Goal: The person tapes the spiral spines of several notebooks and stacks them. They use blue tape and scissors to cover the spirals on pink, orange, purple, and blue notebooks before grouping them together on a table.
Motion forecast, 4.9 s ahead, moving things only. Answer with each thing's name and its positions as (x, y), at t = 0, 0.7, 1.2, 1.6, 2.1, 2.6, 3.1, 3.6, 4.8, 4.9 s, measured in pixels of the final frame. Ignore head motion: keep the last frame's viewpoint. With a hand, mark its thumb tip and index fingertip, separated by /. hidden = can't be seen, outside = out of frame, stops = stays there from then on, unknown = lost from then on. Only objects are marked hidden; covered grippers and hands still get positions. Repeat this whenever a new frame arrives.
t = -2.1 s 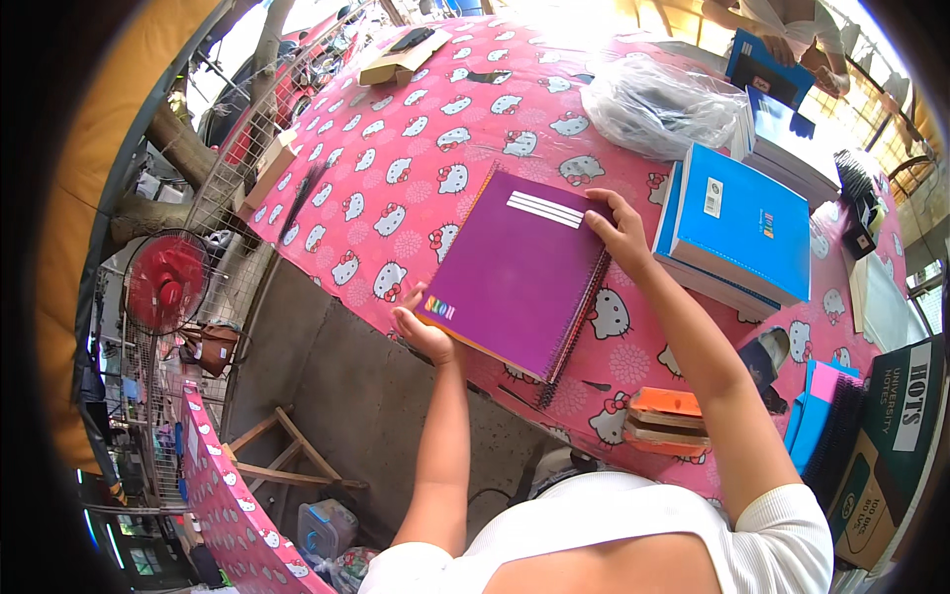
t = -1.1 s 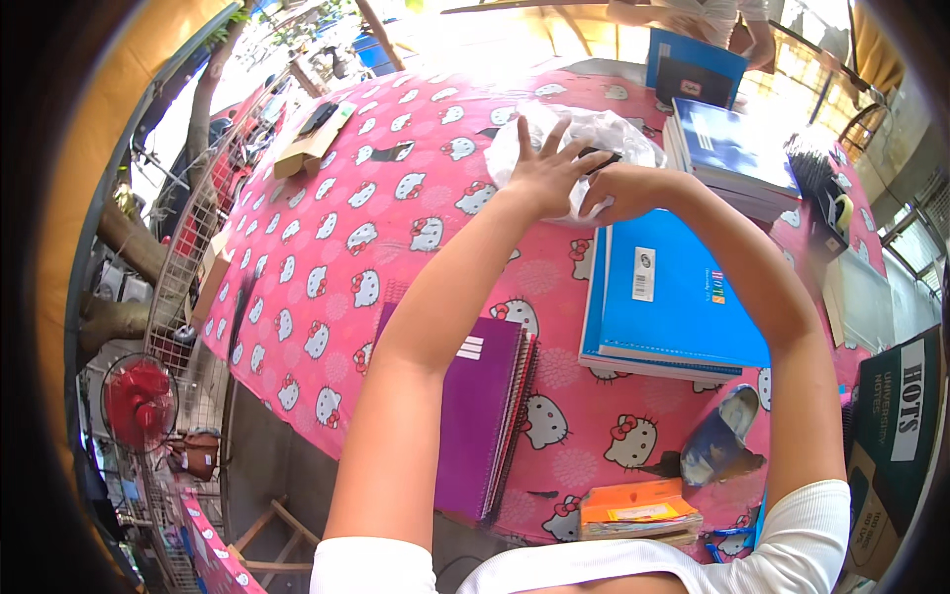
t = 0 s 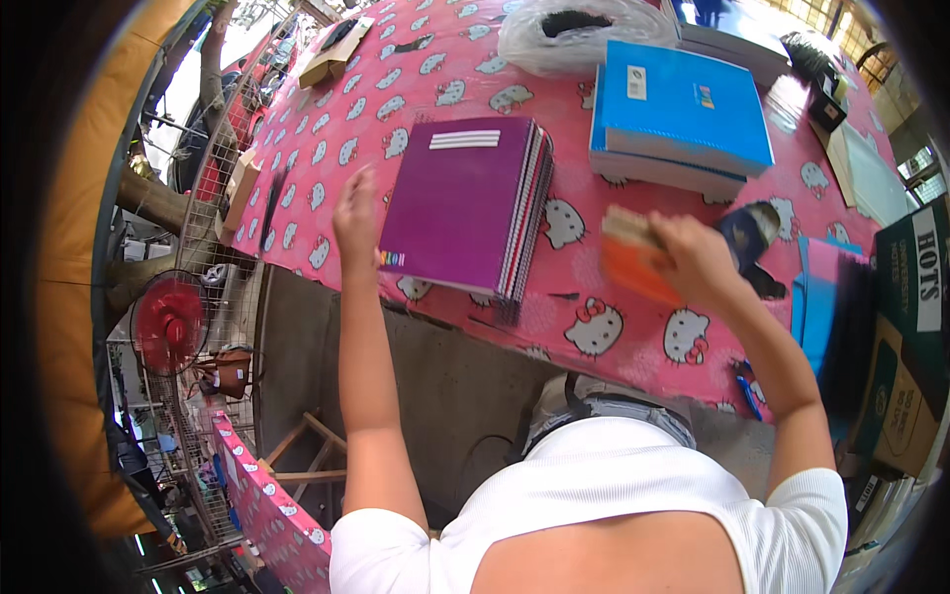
orange wooden notebook holder: (641, 258) (658, 225) stops
blue-handled cutting pliers: (750, 389) (750, 389) (756, 360) (539, 290) (518, 282) (513, 283) (520, 281) (514, 283) (521, 290) (518, 293)
left hand: (365, 181)/(368, 172) (373, 230)/(377, 217) (460, 289)/(425, 286) (491, 291)/(473, 289) (486, 293)/(470, 289) (487, 294)/(472, 288) (487, 293)/(473, 288) (489, 292)/(475, 287) (487, 295)/(466, 293) (486, 297)/(465, 295)
right hand: (657, 264)/(652, 224) (503, 290)/(543, 218) (740, 369)/(752, 341) (542, 295)/(534, 265) (516, 288)/(505, 261) (518, 288)/(505, 266) (521, 288)/(508, 264) (517, 287)/(532, 254) (517, 295)/(541, 265) (520, 303)/(547, 279)

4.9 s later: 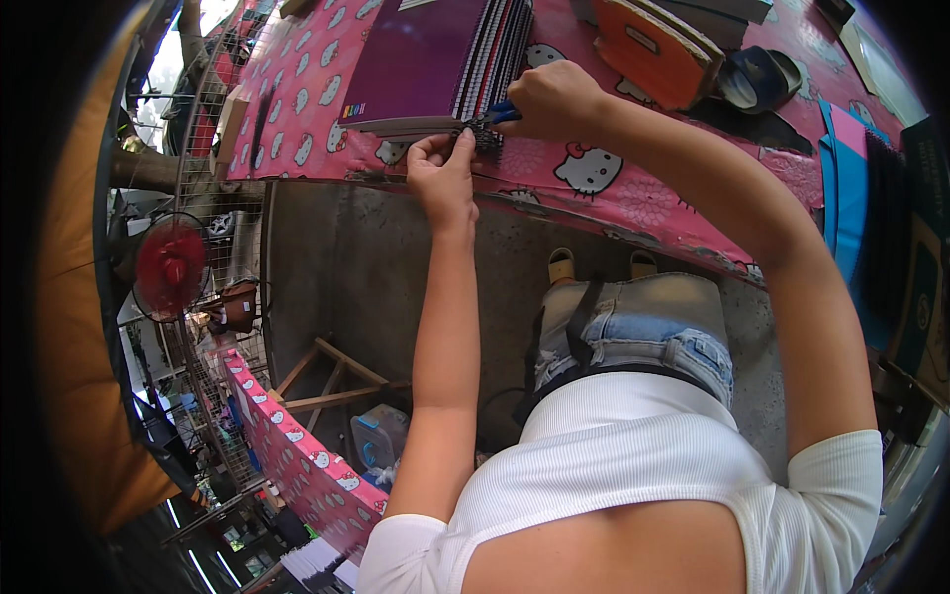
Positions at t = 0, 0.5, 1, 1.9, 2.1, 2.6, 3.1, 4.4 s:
blue-handled cutting pliers: (499, 114) (511, 115) (512, 118) (530, 120) (528, 130) (541, 128) (539, 134) (589, 128)
left hand: (467, 130)/(444, 133) (481, 133)/(467, 130) (484, 137)/(469, 132) (497, 141)/(485, 140) (490, 145)/(478, 145) (496, 149)/(486, 151) (496, 155)/(482, 163) outside
right hand: (506, 133)/(537, 109) (512, 130)/(541, 106) (516, 135)/(544, 112) (528, 137)/(550, 110) (539, 144)/(561, 120) (541, 136)/(563, 111) (544, 144)/(561, 118) (588, 92)/(569, 131)

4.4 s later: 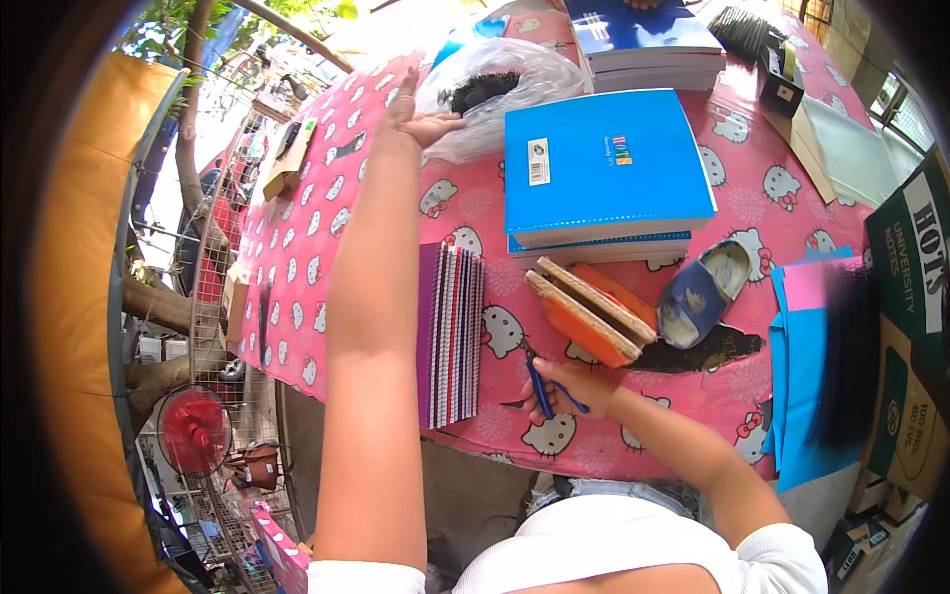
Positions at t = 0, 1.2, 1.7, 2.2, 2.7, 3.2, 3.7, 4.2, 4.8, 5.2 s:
blue-handled cutting pliers: (543, 389) (470, 408) (479, 403) (482, 406) (482, 397) (495, 408) (502, 406) (494, 391) stops
left hand: (429, 74)/(439, 112) (449, 333)/(440, 306) (456, 340)/(438, 302) unknown
right hand: (538, 355)/(528, 391) (479, 420)/(470, 396) (487, 415)/(476, 392) (484, 413)/(485, 384) (490, 411)/(482, 384) (483, 416)/(499, 399) (483, 406)/(505, 391) (501, 403)/(488, 377) stops

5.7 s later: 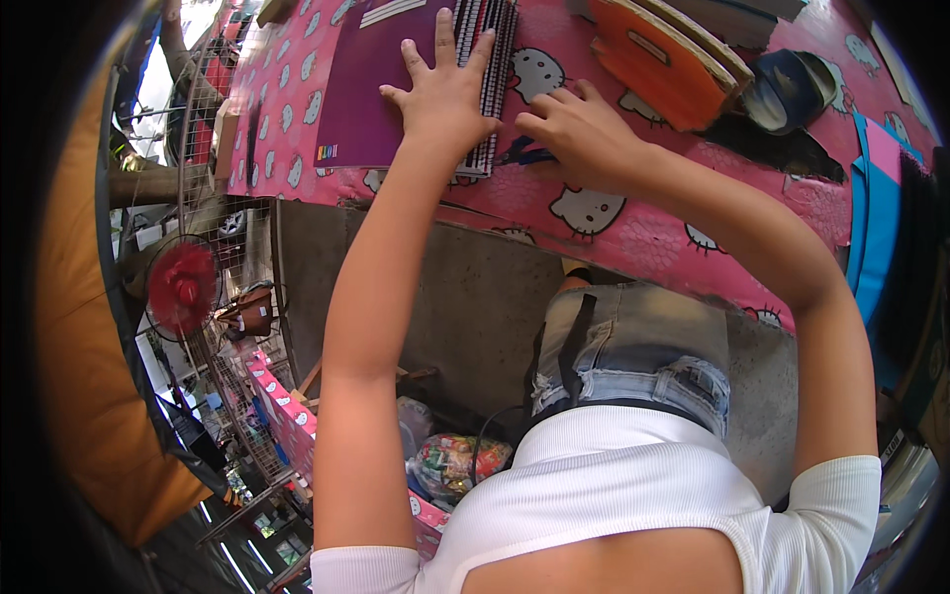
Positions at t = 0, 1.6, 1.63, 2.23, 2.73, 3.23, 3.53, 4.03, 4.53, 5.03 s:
stack of spiral notebooks with purple cover: (404, 86) (404, 86) (404, 86) (404, 86) (404, 86) (404, 86) (404, 86) (404, 86) (405, 74) (435, 80)
blue-handled cutting pliers: (521, 151) (524, 159) (540, 159) (518, 167) (515, 162) (547, 172) (566, 179) (638, 198) stops
left hand: (498, 129)/(484, 34) (498, 130)/(486, 41) (497, 131)/(486, 42) (497, 132)/(485, 41) (506, 134)/(482, 42) (490, 122)/(492, 39) (498, 113)/(493, 22) (302, 115)/(327, 105) (347, 122)/(377, 103) (314, 91)/(323, 85)
right hand: (536, 165)/(521, 126) (522, 168)/(534, 143) (518, 168)/(538, 147) (526, 180)/(528, 144) (522, 176)/(510, 138) (510, 175)/(533, 158) (506, 179)/(528, 164) (543, 133)/(565, 106) (508, 77)/(512, 75) (604, 25)/(585, 43)

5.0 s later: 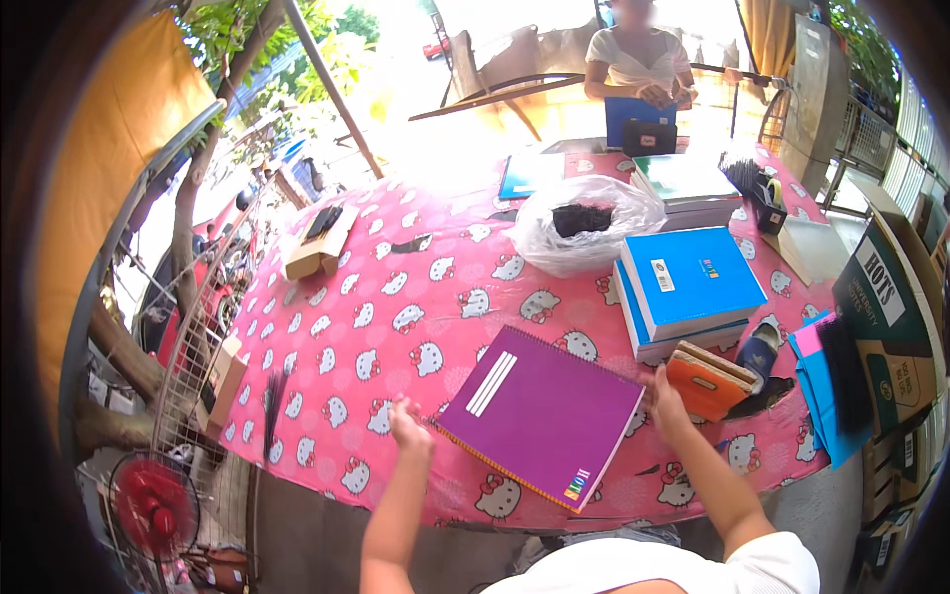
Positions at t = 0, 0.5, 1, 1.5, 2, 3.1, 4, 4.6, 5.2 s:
stack of spiral notebooks with purple cover: (540, 416) (537, 412) (525, 405) (525, 405) (525, 405) (527, 406) (515, 405) stops
blue-handled cutting pliers: (710, 467) (710, 467) (710, 467) (710, 467) (710, 467) (710, 467) (700, 476) (634, 473) (593, 471)
left hand: (395, 397)/(399, 392) (444, 412)/(473, 431) (328, 430)/(344, 423) (700, 305)/(695, 306) outside (451, 367)/(475, 374) (415, 459)/(424, 455) (574, 488)/(553, 492) (560, 483)/(549, 492)
right hand: (661, 364)/(635, 376) (636, 398)/(594, 403) (581, 331)/(588, 328) (818, 317)/(818, 317) (825, 239)/(823, 226) (622, 417)/(608, 416) (697, 492)/(698, 444) (635, 480)/(632, 460) (586, 477)/(582, 450)

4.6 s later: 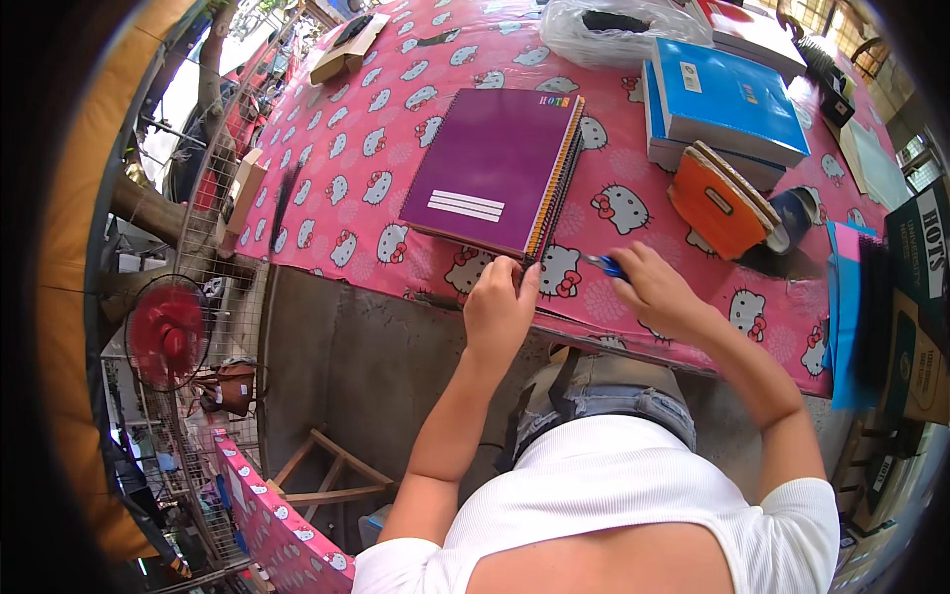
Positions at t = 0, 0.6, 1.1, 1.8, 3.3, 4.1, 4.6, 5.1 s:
blue-handled cutting pliers: (609, 266) (561, 248) (561, 250) (561, 249) (570, 252) (559, 263) (559, 258) (580, 256)
right hand: (612, 283)/(614, 260) (558, 264)/(557, 228) (553, 267)/(593, 247) (555, 266)/(587, 235) (561, 266)/(590, 236) (551, 275)/(589, 265) (554, 274)/(582, 246) (573, 270)/(601, 242)

